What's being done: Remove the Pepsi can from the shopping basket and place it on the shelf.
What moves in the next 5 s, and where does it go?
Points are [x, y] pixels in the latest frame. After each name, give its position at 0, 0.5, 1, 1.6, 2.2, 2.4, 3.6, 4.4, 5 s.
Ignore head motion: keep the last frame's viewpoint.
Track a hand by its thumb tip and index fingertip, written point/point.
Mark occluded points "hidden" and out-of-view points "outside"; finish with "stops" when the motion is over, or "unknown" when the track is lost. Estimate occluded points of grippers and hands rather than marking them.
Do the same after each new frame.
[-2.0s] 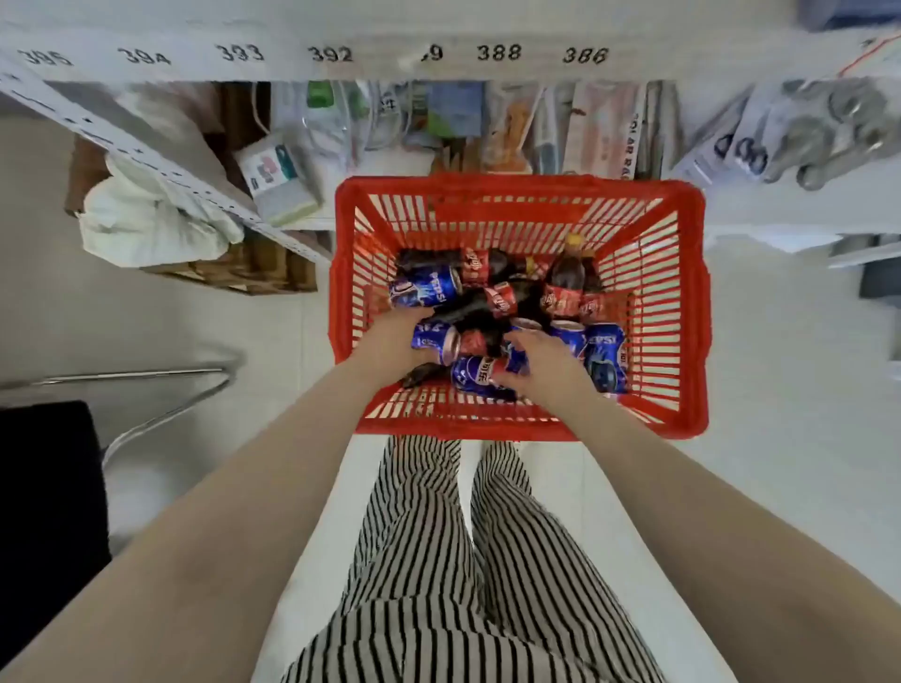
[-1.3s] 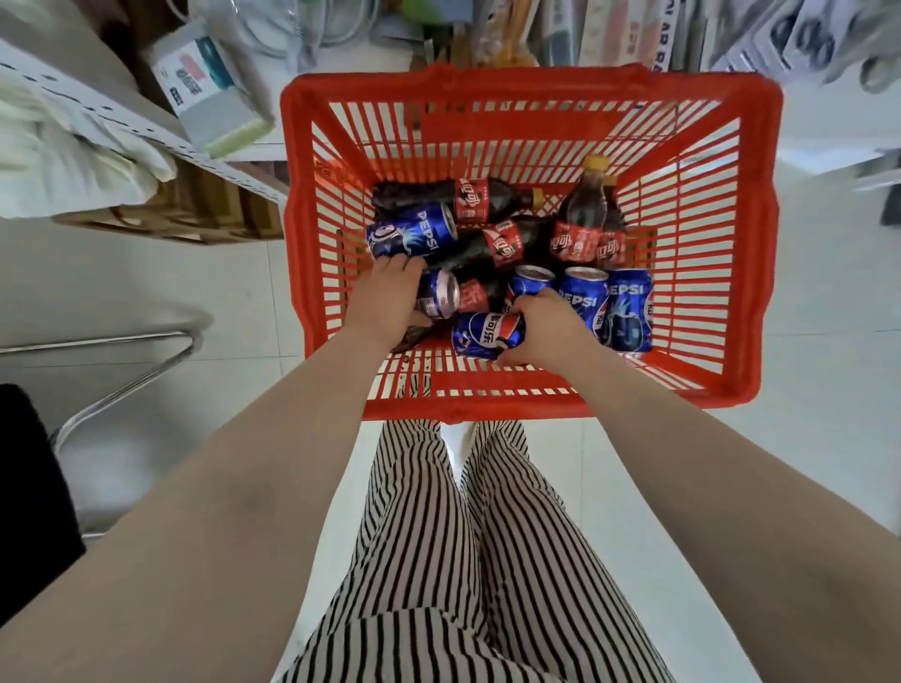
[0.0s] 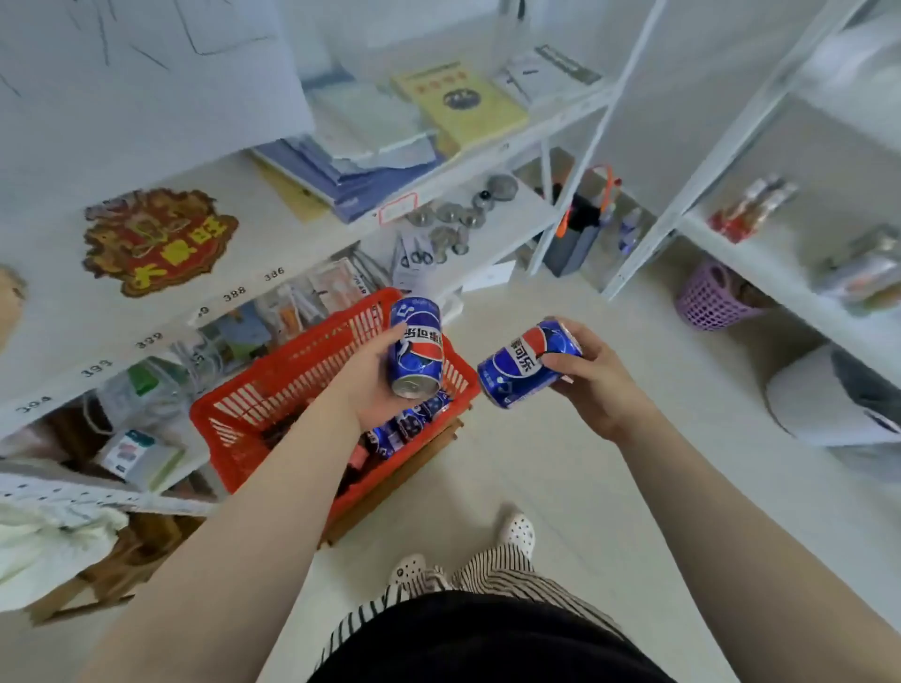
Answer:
blue Pepsi can: [415, 348] [740, 363] outside outside outside outside outside outside outside
blue Pepsi can: [528, 362] [881, 443] outside outside outside outside outside outside outside
left hand: [413, 327]/[432, 338] [755, 343]/[741, 362] outside outside outside outside outside outside outside
right hand: [537, 366]/[539, 330] outside/[880, 416] outside outside outside outside outside outside outside

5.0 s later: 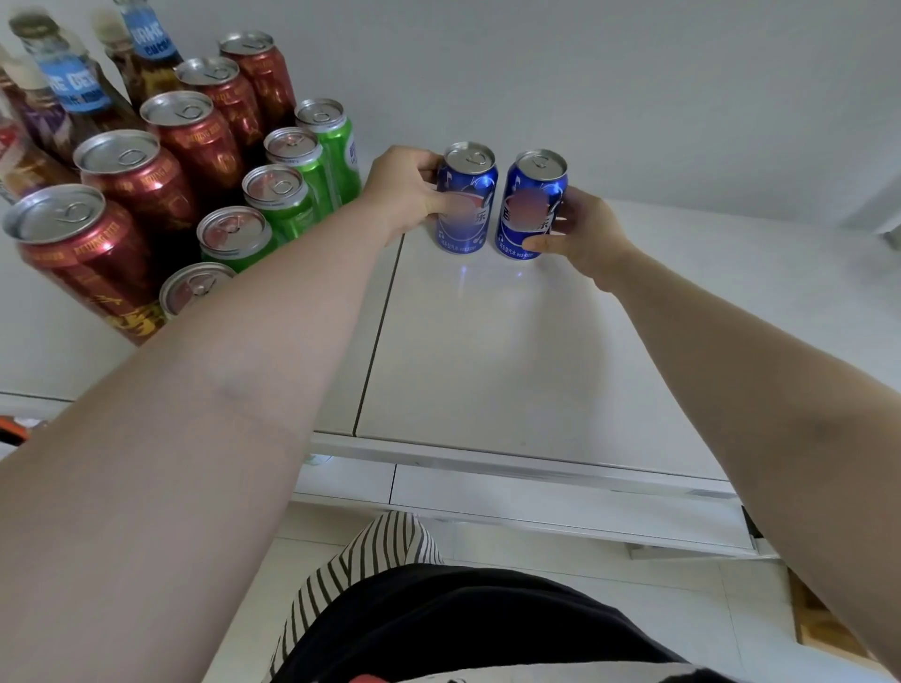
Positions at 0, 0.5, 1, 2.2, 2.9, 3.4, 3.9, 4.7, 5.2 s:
left hand: [478, 209]/[462, 178] [479, 204]/[455, 173] [461, 249]/[422, 184] outside unknown
right hand: [528, 251]/[537, 207] [527, 251]/[537, 207] [539, 273]/[574, 217] outside unknown

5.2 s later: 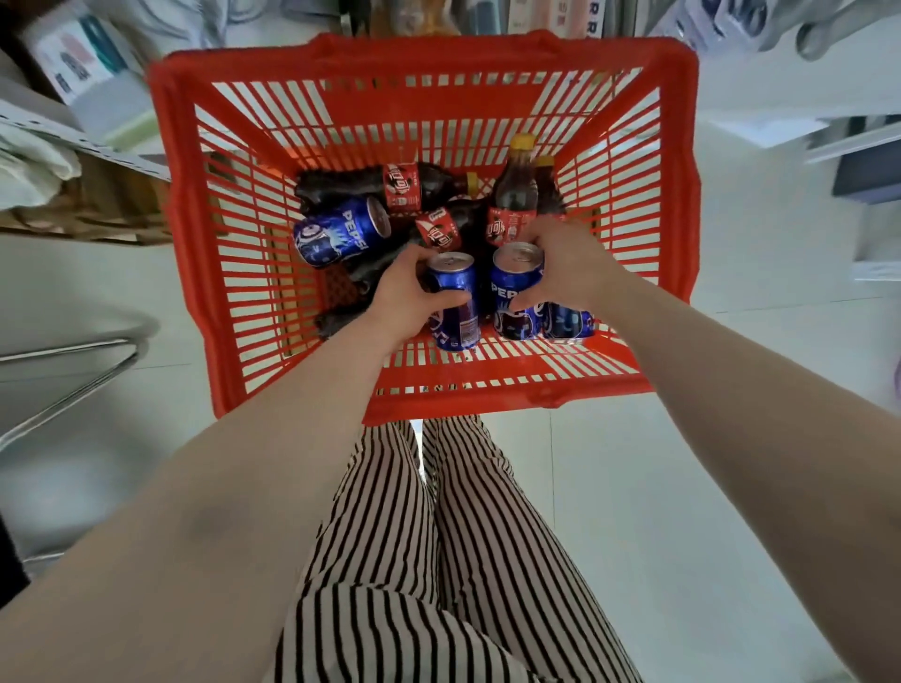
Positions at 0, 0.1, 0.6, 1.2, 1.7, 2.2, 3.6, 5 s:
blue Pepsi can: [452, 300] [446, 300] [484, 250] outside outside outside outside outside
blue Pepsi can: [517, 290] [519, 284] [687, 357] outside outside outside outside outside
left hand: [463, 295]/[439, 264] [448, 288]/[428, 262] [442, 138]/[522, 184] unknown
right hand: [508, 312]/[524, 252] [504, 302]/[528, 238] [699, 319]/[697, 279] unknown

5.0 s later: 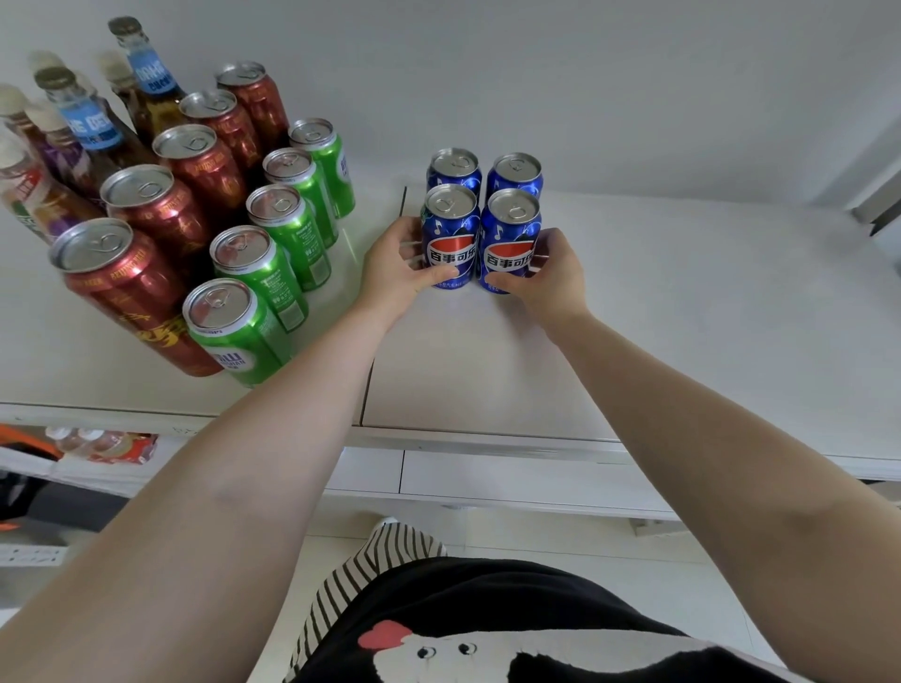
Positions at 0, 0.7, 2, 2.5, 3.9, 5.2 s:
left hand: [456, 273]/[432, 238] [457, 273]/[432, 234] outside unknown
right hand: [486, 275]/[522, 245] [490, 276]/[522, 243] outside outside unknown

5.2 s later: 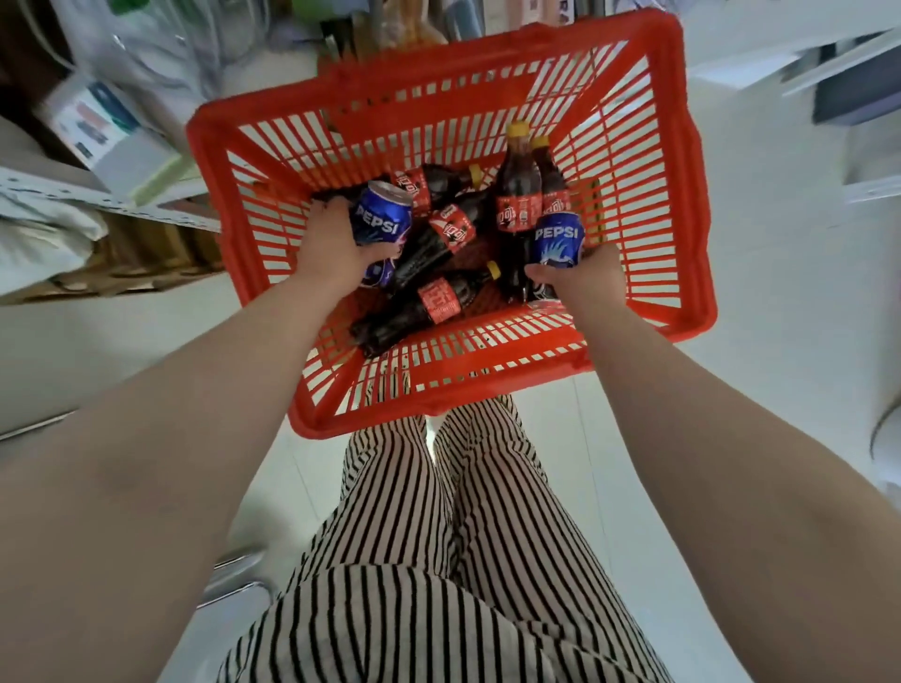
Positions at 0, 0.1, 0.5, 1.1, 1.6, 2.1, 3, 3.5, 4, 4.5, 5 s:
blue Pepsi can: [379, 231] [383, 233] [470, 227] outside outside outside outside outside outside outside outside
blue Pepsi can: [558, 251] [545, 250] [685, 313] outside outside outside outside outside outside outside outside
left hand: [397, 246]/[353, 212] [401, 238]/[366, 217] [435, 197]/[473, 211] outside outside outside outside outside outside outside outside
right hand: [525, 263]/[583, 250] [513, 256]/[566, 240] [631, 327]/[617, 297] outside outside outside outside outside outside outside outside

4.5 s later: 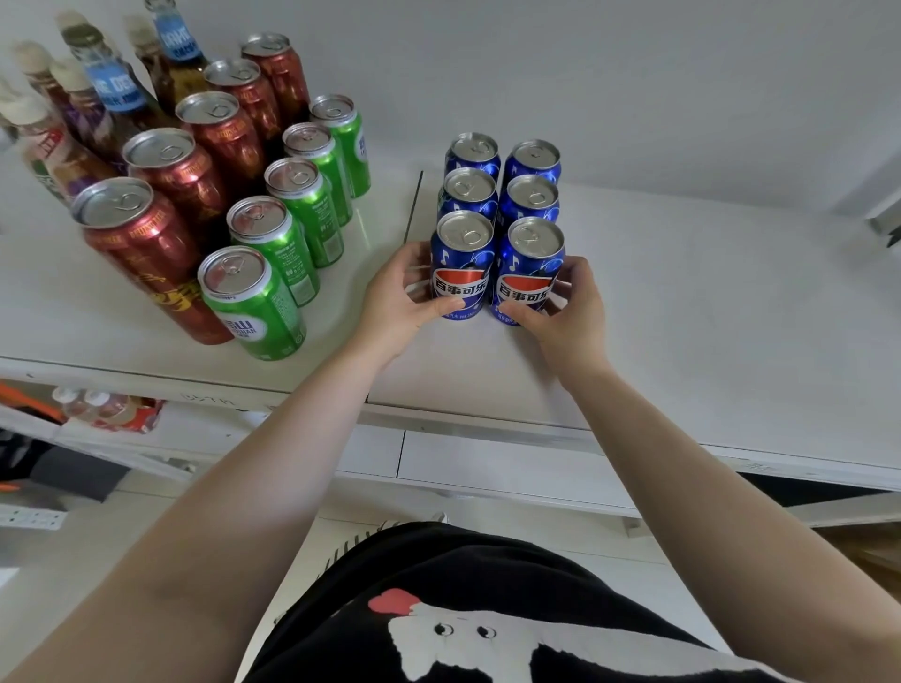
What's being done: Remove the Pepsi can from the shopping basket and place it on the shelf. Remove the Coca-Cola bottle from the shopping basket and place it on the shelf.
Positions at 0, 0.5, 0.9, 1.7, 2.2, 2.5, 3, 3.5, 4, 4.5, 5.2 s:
blue Pepsi can: [462, 263] [461, 265] [460, 265] [463, 392] hidden hidden hidden hidden hidden hidden hidden
blue Pepsi can: [528, 270] [530, 270] [529, 272] [548, 401] hidden hidden hidden hidden hidden hidden hidden
left hand: [466, 302]/[441, 254] [462, 301]/[440, 255] [461, 306]/[438, 256] outside outside unknown
right hand: [501, 302]/[543, 266] [503, 302]/[544, 269] [501, 303]/[545, 264] outside/[357, 638] outside outside unknown

